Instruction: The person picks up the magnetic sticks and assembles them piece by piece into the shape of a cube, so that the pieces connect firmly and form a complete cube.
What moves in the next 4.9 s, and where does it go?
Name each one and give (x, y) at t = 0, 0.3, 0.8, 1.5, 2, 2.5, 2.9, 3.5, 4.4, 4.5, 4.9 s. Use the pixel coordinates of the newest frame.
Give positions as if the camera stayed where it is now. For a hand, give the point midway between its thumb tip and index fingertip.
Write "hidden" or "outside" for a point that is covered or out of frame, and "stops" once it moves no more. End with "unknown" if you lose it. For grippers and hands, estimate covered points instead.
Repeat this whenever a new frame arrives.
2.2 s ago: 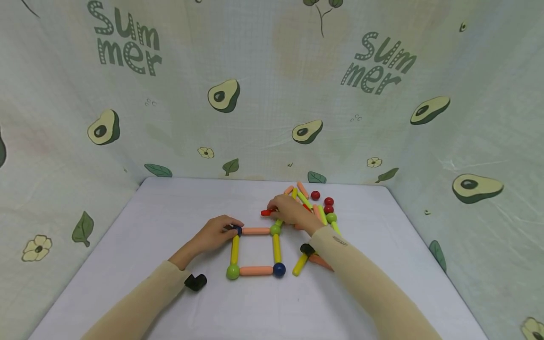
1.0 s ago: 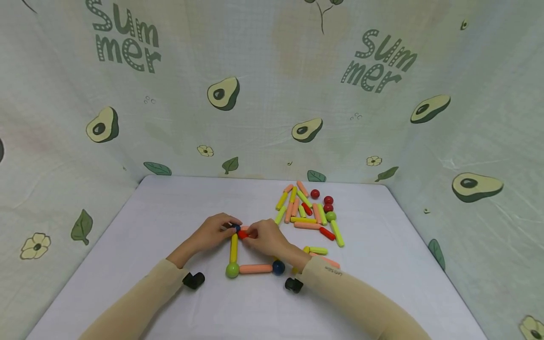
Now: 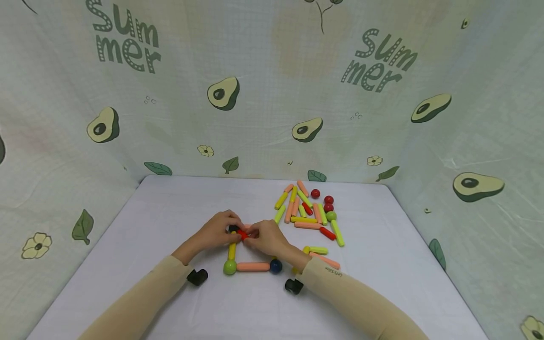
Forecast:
long lime magnetic stick: (279, 215) (279, 215) (279, 215) (278, 218) (277, 218) (277, 218) (279, 219) (266, 230) (261, 244) stops
right hand: (244, 240) (245, 239) (280, 216) (278, 221) (276, 219) (277, 220) (279, 221) (261, 235) (252, 243) (252, 243) (257, 244)

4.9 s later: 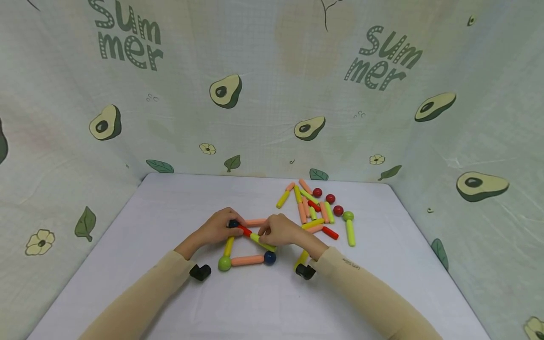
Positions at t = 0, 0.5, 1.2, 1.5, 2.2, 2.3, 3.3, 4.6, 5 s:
square frame of magnetic sticks and balls: (250, 242) (253, 243) (253, 237) (253, 237) (254, 236) (254, 236) (254, 233) (257, 230) (256, 229)
short red magnetic stick: (245, 230) (247, 231) (244, 228) (243, 228) (245, 226) (245, 225) (248, 222) (251, 218) (251, 216)
long yellow magnetic stick: (303, 259) (303, 259) (303, 259) (303, 259) (303, 259) (303, 259) (299, 254) (276, 228) (268, 236)
left hand: (244, 232) (246, 232) (242, 227) (242, 226) (242, 225) (243, 224) (242, 227) (249, 252) (249, 249)
right hand: (258, 242) (261, 246) (256, 243) (256, 242) (258, 241) (261, 239) (300, 258) (276, 235) (269, 241)

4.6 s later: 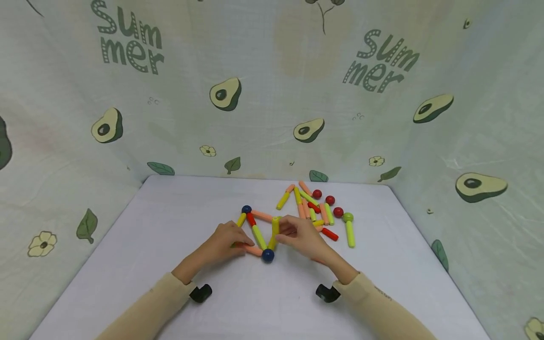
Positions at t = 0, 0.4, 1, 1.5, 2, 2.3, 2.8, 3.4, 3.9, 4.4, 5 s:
long yellow magnetic stick: (275, 230) (268, 237) stops
green magnetic ball: (348, 217) (348, 217) (348, 217) (348, 217) (348, 217) (348, 217) (347, 215) (347, 210) (342, 207) (292, 216) (275, 221)
long lime magnetic stick: (350, 234) (350, 234) (350, 234) (350, 234) (350, 234) (350, 234) (359, 234) (356, 230) (344, 224) stops
left hand: (249, 253) (249, 250) (250, 245) (267, 235) (268, 237) (269, 236) stops
right hand: (276, 236) (269, 242) (266, 244) (266, 244) (325, 209) (347, 215) (346, 219) (347, 213) (341, 208) (293, 217) (277, 224)

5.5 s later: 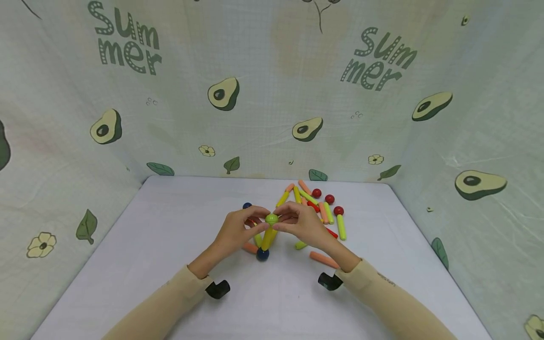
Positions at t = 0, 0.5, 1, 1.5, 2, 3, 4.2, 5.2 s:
long yellow magnetic stick: (267, 238) (266, 238) (266, 238) (265, 238) (265, 238) (264, 239) (262, 240) (245, 236)
green magnetic ball: (271, 219) (270, 220) (268, 219) (267, 219) (266, 220) (266, 221) (260, 221) (246, 217)
long peach magnetic stick: (324, 260) (324, 260) (324, 258) (317, 239) (289, 213) (283, 211) (280, 212) (268, 214)
left hand: (271, 223) (270, 223) (269, 223) (268, 223) (267, 224) (268, 223) (268, 223) (256, 219)
right hand: (274, 223) (293, 225) (319, 259) (312, 242) (285, 217) (281, 218) (280, 224) (278, 241)

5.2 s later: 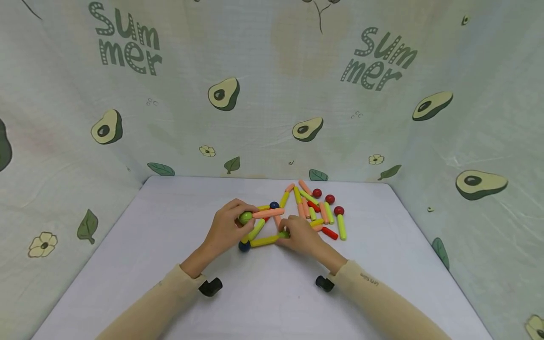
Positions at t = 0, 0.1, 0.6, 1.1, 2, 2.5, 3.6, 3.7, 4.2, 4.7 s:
red magnetic ball: (339, 211) (339, 211) (339, 211) (339, 211) (339, 211) (339, 211) (335, 205) (332, 202) (291, 210) (290, 210)
left hand: (256, 219) (257, 220) (254, 219) (255, 219) (263, 219) (264, 219) (263, 218) (263, 218) (263, 219) (269, 217)
right hand: (278, 241) (277, 241) (278, 233) (278, 219) (285, 214) (339, 206) (334, 208) (331, 205) (292, 214) (290, 213)

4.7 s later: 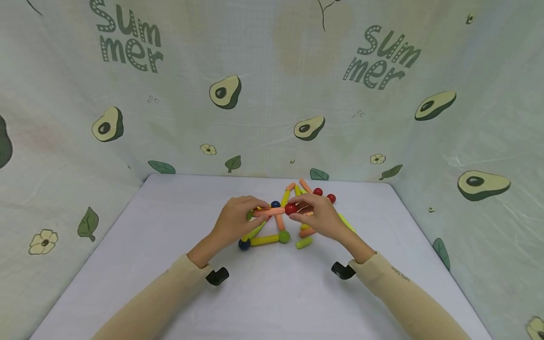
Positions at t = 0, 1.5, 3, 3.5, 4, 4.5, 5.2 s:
long yellow magnetic stick: (245, 237) hidden hidden hidden (244, 232) (243, 232) (241, 227)
long lime magnetic stick: (348, 225) (347, 224) (290, 221) (286, 224) stops
left hand: (270, 216) (284, 212) (283, 211) (282, 213) (259, 214) (250, 220) (248, 216)
right hand: (291, 212) (347, 221) (291, 221) (287, 223) (287, 223) (286, 221) (303, 247)

